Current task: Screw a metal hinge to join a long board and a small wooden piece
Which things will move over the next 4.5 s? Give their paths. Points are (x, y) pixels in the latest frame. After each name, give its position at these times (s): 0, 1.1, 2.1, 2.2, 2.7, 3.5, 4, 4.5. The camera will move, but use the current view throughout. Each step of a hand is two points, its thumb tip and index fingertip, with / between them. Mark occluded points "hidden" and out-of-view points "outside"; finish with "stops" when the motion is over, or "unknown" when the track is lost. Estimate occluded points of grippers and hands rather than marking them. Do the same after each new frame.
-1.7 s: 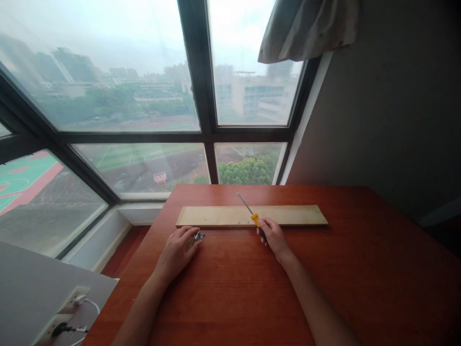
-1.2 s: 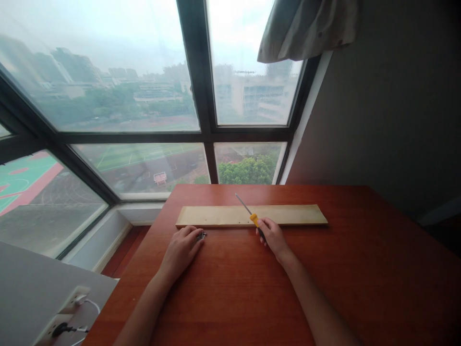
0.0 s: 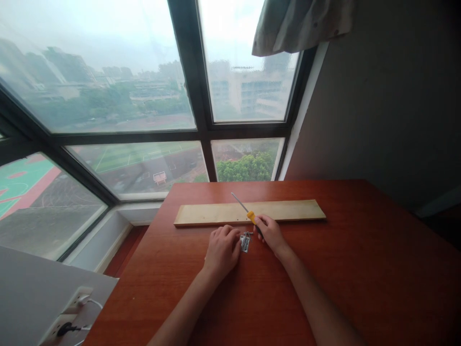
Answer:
metal hinge: (245, 243) (249, 240) (242, 240) (242, 240) (243, 239) (243, 237) (246, 221) (247, 219)
left hand: (239, 241)/(242, 237) (246, 241)/(247, 243) (235, 243)/(239, 237) (236, 243)/(240, 239) (240, 242)/(240, 239) (239, 240)/(240, 243) (240, 226)/(241, 228) (242, 225)/(241, 227)

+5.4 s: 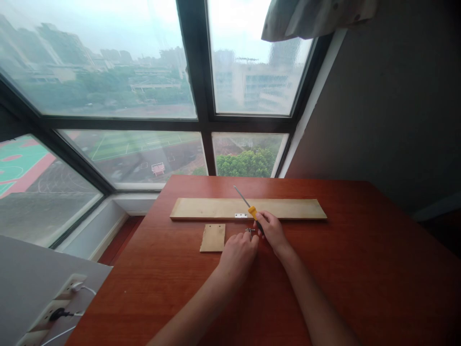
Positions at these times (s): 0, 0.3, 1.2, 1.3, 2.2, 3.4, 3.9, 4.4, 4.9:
metal screw: (250, 237) (244, 223) (237, 213) stops
metal screw: (248, 233) (248, 233) (248, 233) (248, 233) (250, 227) (243, 211) stops
left hand: (251, 246)/(255, 245) (240, 227)/(245, 225) (234, 213)/(239, 212) (234, 213)/(239, 213) (249, 232)/(249, 234) (240, 214)/(243, 212) (243, 215)/(246, 214) stops

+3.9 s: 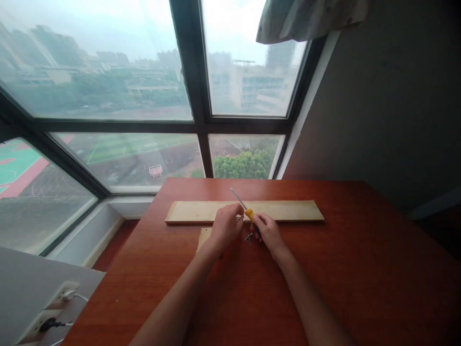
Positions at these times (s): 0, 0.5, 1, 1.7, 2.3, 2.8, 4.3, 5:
yellow and black screwdriver: (249, 212) (248, 212) (249, 212) (248, 212) (254, 210) (261, 203) (264, 207) (258, 207)
small wooden piece: (204, 238) (204, 238) (204, 238) (221, 244) (229, 249) stops
left hand: (240, 217)/(243, 217) (239, 218)/(242, 214) (242, 217)/(244, 217) (222, 240)/(222, 237) (231, 214)/(231, 206) (233, 228)/(232, 204) (236, 226)/(233, 207) (236, 226)/(234, 208)
right hand: (253, 215)/(251, 222) (253, 215)/(251, 221) (253, 215)/(251, 220) (253, 215)/(251, 221) (258, 215)/(255, 217) (266, 211)/(262, 208) (271, 201)/(272, 204) (265, 202)/(267, 204)

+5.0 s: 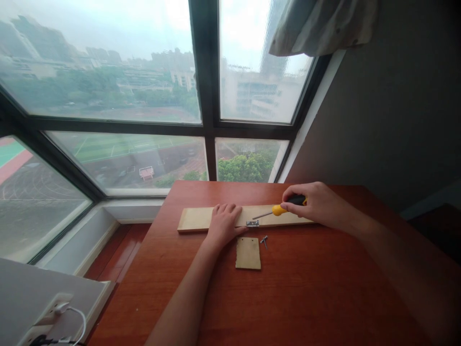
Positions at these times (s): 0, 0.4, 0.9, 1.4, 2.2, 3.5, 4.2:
yellow and black screwdriver: (277, 210) (272, 213) (272, 209) (270, 213) (255, 207) stops
right hand: (285, 205)/(285, 206) (278, 208)/(279, 209) (277, 205)/(279, 206) (276, 208)/(278, 209) (256, 197)/(249, 195) (245, 191)/(250, 187) (249, 189)/(251, 182)

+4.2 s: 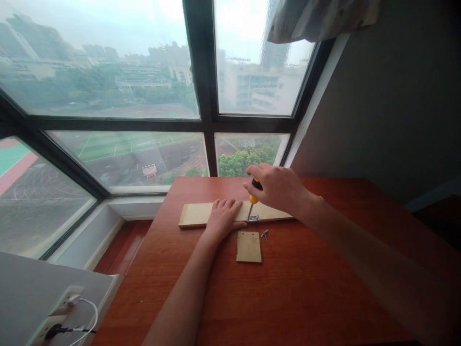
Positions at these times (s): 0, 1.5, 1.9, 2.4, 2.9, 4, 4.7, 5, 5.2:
right hand: (248, 183)/(249, 176) (250, 186)/(250, 173) (249, 186)/(251, 172) (249, 185)/(254, 173) (248, 187)/(252, 175) (257, 190)/(247, 175) (250, 187)/(249, 174) stops

